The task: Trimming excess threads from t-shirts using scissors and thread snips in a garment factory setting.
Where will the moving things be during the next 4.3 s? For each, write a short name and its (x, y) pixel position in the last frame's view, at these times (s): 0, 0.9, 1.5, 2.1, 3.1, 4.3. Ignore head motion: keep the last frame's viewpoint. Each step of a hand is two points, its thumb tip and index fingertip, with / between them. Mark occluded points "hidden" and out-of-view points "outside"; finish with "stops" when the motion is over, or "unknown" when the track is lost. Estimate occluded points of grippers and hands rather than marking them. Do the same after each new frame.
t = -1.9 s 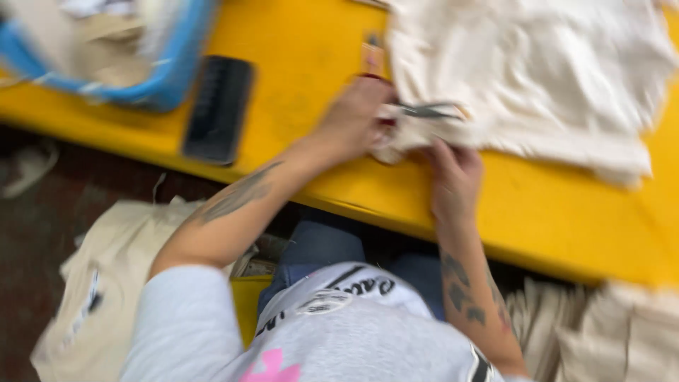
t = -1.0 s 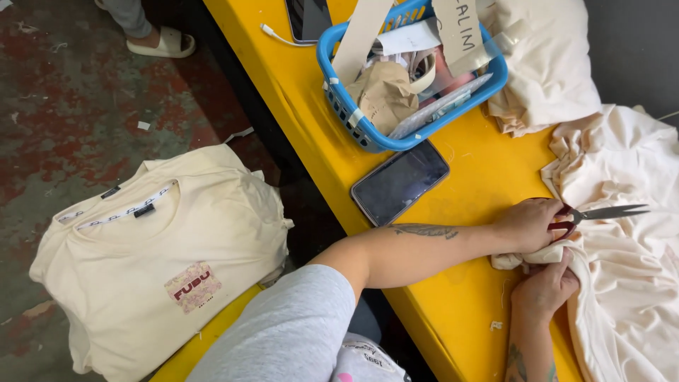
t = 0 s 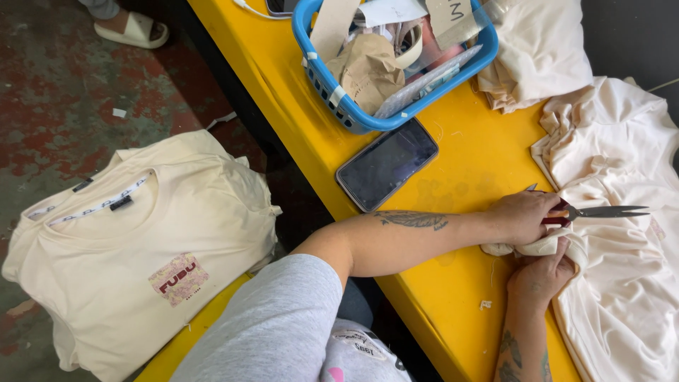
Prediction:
red-handled scissors: (574, 213) (574, 215) (572, 216) (570, 194) (515, 256) (519, 252)
cream t-shirt: (621, 233) (619, 238) (616, 241) (638, 296) (651, 343) (641, 345)
left hand: (556, 226)/(558, 210) (570, 228)/(554, 215) (567, 229)/(555, 216) (557, 209)/(564, 197) (497, 267)/(505, 255) (501, 258)/(505, 241)
right hand: (567, 235)/(559, 222) (567, 236)/(561, 223) (567, 237)/(560, 223) (563, 249)/(565, 242) (555, 286)/(559, 275) (557, 292)/(560, 278)

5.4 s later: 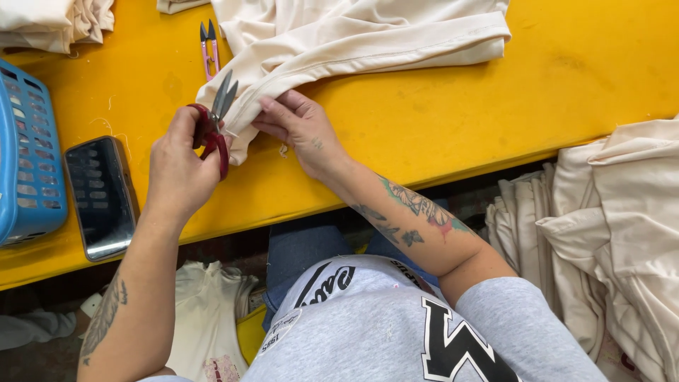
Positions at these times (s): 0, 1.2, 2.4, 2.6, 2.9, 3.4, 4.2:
red-handled scissors: (214, 120) (209, 130) (219, 116) (211, 112) (151, 100) (130, 77) (206, 127)
cream t-shirt: (355, 37) (350, 44) (346, 42) (347, 37) (337, 31) (328, 38) (378, 99)
left hand: (227, 139)/(210, 126) (200, 157)/(190, 131) (233, 138)/(218, 122) (222, 133)/(208, 116) (173, 112)/(152, 102) (141, 83)/(135, 78) (226, 153)/(206, 137)
right hand: (256, 104)/(254, 95) (257, 116)/(255, 103) (249, 120)/(246, 108) (284, 85)/(273, 83) (420, 36)/(415, 30) (450, 97)/(451, 64) (665, 90)/(653, 100)

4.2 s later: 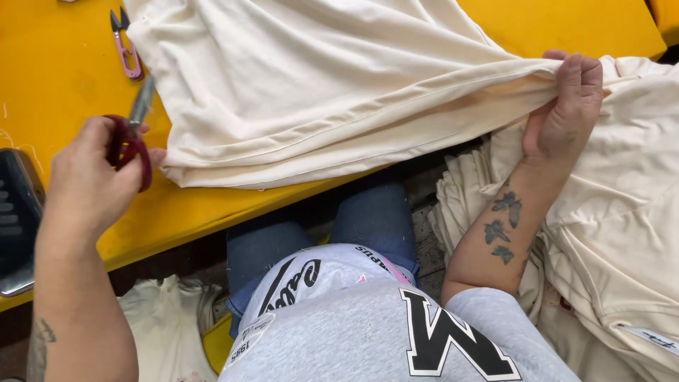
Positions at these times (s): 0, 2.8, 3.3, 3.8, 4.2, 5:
red-handled scissors: (132, 129) hidden hidden hidden hidden (114, 144)
cream t-shirt: (318, 85) hidden (292, 54) (226, 80) (279, 96) (241, 119)
right hand: (574, 60)/(566, 70) (556, 37)/outside unknown

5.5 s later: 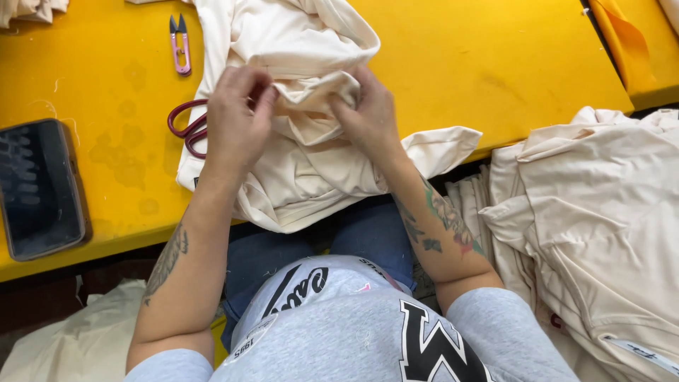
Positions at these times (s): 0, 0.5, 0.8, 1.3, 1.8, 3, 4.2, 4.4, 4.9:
red-handled scissors: (193, 127) (193, 127) (193, 127) (193, 127) (239, 104) (323, 103) (326, 107) (328, 108) (318, 104)
cream t-shirt: (302, 117) (313, 115) (316, 120) (304, 117) (318, 111) (305, 100) (303, 100) (306, 100) (309, 98)
left hand: (271, 91)/(267, 89) (250, 90)/(247, 77) (201, 48)/(183, 31) (202, 34)/(204, 26) (218, 134)/(199, 117) (283, 143)/(285, 99) (276, 151)/(292, 103) (275, 152)/(292, 105) (269, 148)/(280, 106)
right hand: (331, 97)/(336, 89) (394, 75)/(375, 70) (367, 94)/(342, 88) (397, 84)/(382, 68) (392, 88)/(384, 70) (343, 109)/(333, 101) (362, 103)/(353, 90) (359, 104)/(350, 92) (360, 100)/(358, 85)

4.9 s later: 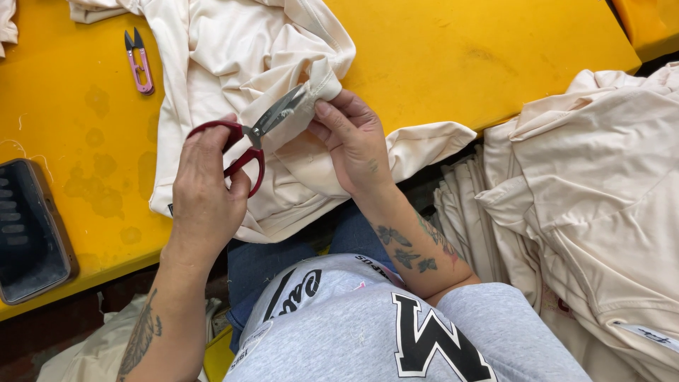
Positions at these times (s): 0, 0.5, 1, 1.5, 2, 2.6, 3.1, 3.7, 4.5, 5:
red-handled scissors: (253, 134) (249, 135) (246, 139) (264, 137) (267, 141) (252, 134) (245, 132) (260, 132) (136, 117) (126, 137)
cream t-shirt: (265, 111) (264, 111) (262, 112) (265, 111) (266, 111) (266, 111) (273, 115) (268, 110) (271, 124) (280, 123)
left hand: (233, 168)/(232, 126) (221, 163)/(223, 120) (230, 174)/(226, 125) (240, 171)/(244, 123) (247, 175)/(251, 136) (228, 167)/(228, 118) (230, 163)/(227, 125) (234, 163)/(235, 118) (140, 151)/(115, 130) (275, 142)/(279, 118)
right hand: (321, 106)/(317, 89) (309, 109)/(308, 97) (313, 108)/(318, 89) (324, 103)/(324, 83) (323, 104)/(325, 82) (316, 106)/(317, 79) (315, 106)/(318, 79) (324, 106)/(323, 82) (395, 80)/(370, 74) (361, 169)/(372, 158)

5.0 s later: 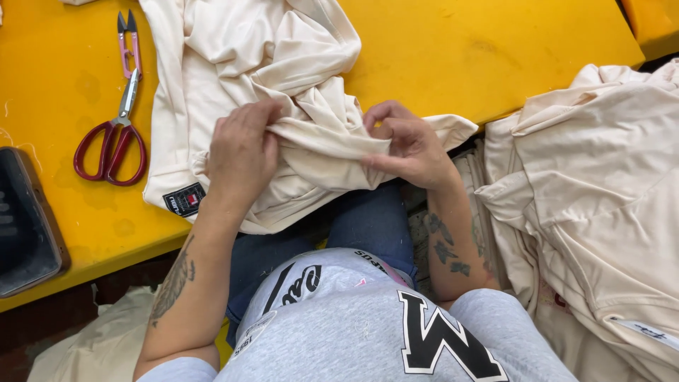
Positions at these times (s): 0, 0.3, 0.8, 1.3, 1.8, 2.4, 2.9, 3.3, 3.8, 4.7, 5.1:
red-handled scissors: (121, 121) (121, 121) (121, 121) (121, 121) (121, 121) (121, 121) (121, 121) (121, 121) (121, 121) (121, 121) (125, 108)
cream t-shirt: (281, 111) (284, 118) (290, 126) (290, 124) (284, 102) (289, 75) (302, 69) (309, 72) (308, 88) (326, 79) (329, 80)
left hand: (276, 132)/(281, 106) (259, 128)/(271, 114) (266, 92)/(258, 72) (240, 76)/(233, 31) outside (218, 77)/(230, 77) (162, 24)/(132, 5) outside (182, 45)/(176, 18) (155, 94)/(121, 79) (133, 141)/(112, 139)
right hand: (364, 160)/(375, 149) (381, 136)/(398, 130) (406, 88)/(414, 85) (382, 86)/(373, 80) outside (122, 24)/outside (169, 46)/outside (226, 43)/(225, 47) outside (240, 32)/outside (240, 30)/outside

